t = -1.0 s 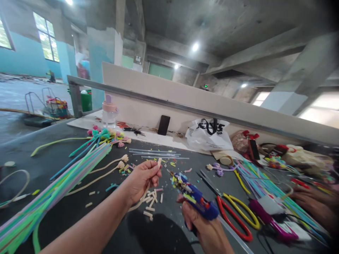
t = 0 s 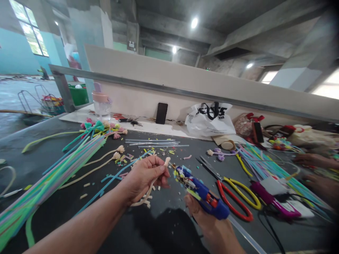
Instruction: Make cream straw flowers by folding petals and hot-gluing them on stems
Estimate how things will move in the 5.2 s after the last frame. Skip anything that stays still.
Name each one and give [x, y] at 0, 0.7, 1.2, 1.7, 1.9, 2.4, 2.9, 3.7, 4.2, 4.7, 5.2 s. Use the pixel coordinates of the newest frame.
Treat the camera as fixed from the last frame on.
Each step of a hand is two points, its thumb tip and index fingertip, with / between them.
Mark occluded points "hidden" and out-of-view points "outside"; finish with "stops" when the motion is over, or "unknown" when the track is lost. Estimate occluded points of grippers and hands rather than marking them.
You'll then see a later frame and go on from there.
long cream pipe-cleaner stem: [151, 186] [161, 197] [163, 203] [163, 204] [162, 203] [162, 204] [160, 201] [158, 203] [157, 199] [157, 199] [157, 202]
blue hot glue gun: [204, 195] [212, 192] [201, 196] [200, 195] [200, 195] [201, 196] [197, 195] stops
left hand: [169, 167]/[165, 169] [171, 167]/[168, 172] [168, 167]/[165, 175] [168, 168]/[165, 175] [168, 168]/[164, 175] [169, 168]/[164, 176] [167, 167]/[164, 173] [168, 169]/[164, 175] [166, 166]/[162, 172] [166, 167]/[162, 171] [167, 169]/[164, 175]
right hand: [184, 193]/[188, 197] [191, 190]/[192, 198] [183, 194]/[189, 204] [183, 194]/[185, 200] stops

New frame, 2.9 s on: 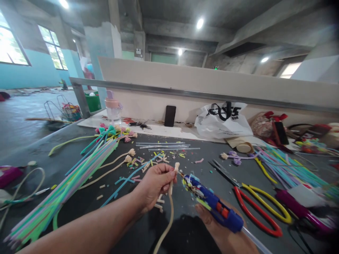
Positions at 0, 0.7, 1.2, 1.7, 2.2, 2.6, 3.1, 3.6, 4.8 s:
long cream pipe-cleaner stem: [172, 207] [171, 209] [169, 205] [170, 205] [169, 208] [169, 207] [168, 208] [168, 205] [160, 191]
blue hot glue gun: [213, 202] [213, 201] [212, 201] [211, 201] [213, 202] [211, 202] [212, 202] [208, 190] [200, 217]
left hand: [178, 171]/[175, 178] [179, 173]/[175, 180] [177, 171]/[173, 176] [177, 171]/[173, 176] [178, 173]/[176, 179] [178, 172]/[174, 178] [178, 173]/[175, 179] [175, 170]/[171, 175] [165, 162]/[163, 166]

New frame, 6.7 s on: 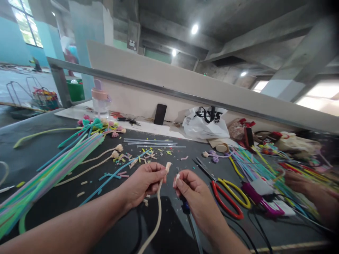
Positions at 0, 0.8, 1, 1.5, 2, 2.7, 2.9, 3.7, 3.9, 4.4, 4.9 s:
long cream pipe-cleaner stem: [160, 208] [165, 217] stops
left hand: [168, 170]/[165, 178] [174, 180]/[170, 186] [175, 180]/[170, 185] [175, 181]/[170, 184] [173, 180]/[168, 184] stops

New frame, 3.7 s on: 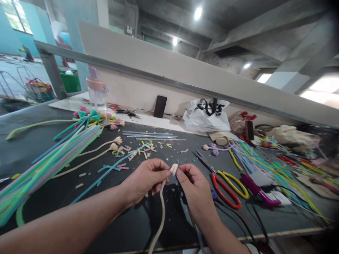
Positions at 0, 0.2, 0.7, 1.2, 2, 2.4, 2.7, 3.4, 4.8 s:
long cream pipe-cleaner stem: [164, 209] [164, 209] [163, 209] [163, 209] [163, 210] [162, 210] [162, 210] [162, 209] [157, 196]
blue hot glue gun: [184, 198] [184, 198] [184, 198] [184, 198] [184, 198] [184, 198] [184, 198] [184, 198] [187, 184]
left hand: [173, 171]/[170, 174] [173, 172]/[170, 174] [174, 173]/[171, 175] [174, 173]/[170, 175] [173, 172]/[170, 175] [173, 174]/[170, 175] [173, 175]/[170, 176] [172, 170]/[169, 173] [164, 159]/[160, 167]
right hand: [177, 170]/[177, 173] [178, 169]/[176, 173] [176, 169]/[177, 171] [175, 169]/[177, 170] [175, 170]/[175, 168] [174, 170]/[175, 169] [174, 170]/[175, 169] [174, 169]/[176, 172] [208, 200]/[190, 180]

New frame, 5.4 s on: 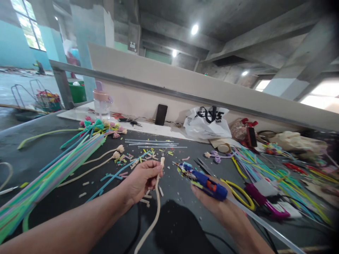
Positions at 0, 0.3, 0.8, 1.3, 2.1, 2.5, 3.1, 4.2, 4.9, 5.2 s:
blue hot glue gun: [204, 182] [197, 190] [198, 190] [197, 189] [199, 189] [197, 188] [206, 182] [200, 180] [190, 191] [214, 200]
right hand: [193, 188]/[195, 186] [187, 193]/[193, 200] [184, 190]/[194, 199] [183, 190]/[196, 202] [187, 188]/[195, 198] [187, 189]/[195, 200] [190, 186]/[197, 198] [186, 184]/[192, 196] [208, 206]/[199, 195] [180, 186]/[177, 189]

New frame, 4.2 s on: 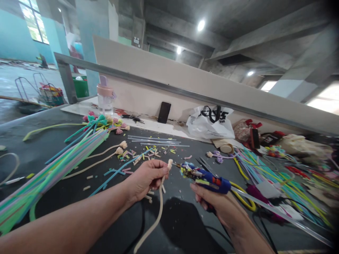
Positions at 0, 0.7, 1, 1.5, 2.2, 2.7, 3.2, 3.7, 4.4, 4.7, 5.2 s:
long cream pipe-cleaner stem: [161, 205] [160, 199] [159, 197] [160, 200] [167, 213] [167, 213] [166, 213] [165, 213] [164, 212] stops
blue hot glue gun: [207, 179] [193, 189] [218, 199] stops
short cream petal piece: [164, 189] [164, 189] [164, 189] [165, 188] [179, 172] [179, 172] [178, 171] [177, 171] [177, 171] [177, 172] [178, 174]
left hand: [171, 169]/[167, 173] [168, 164]/[164, 170] [166, 162]/[162, 169] [168, 165]/[165, 170] [176, 175]/[173, 179] [177, 177]/[173, 179] [177, 177]/[174, 178] [177, 176]/[173, 179] [176, 177]/[173, 179] [176, 178]/[172, 179] [174, 179]/[172, 180]
right hand: [190, 183]/[196, 195] [210, 205]/[202, 194] [183, 184]/[180, 187] [171, 186]/[168, 191] [179, 175]/[179, 178] [180, 174]/[179, 177] [179, 173]/[179, 177] [178, 173]/[178, 179] [178, 173]/[178, 178] [178, 173]/[178, 179] [182, 172]/[181, 171]

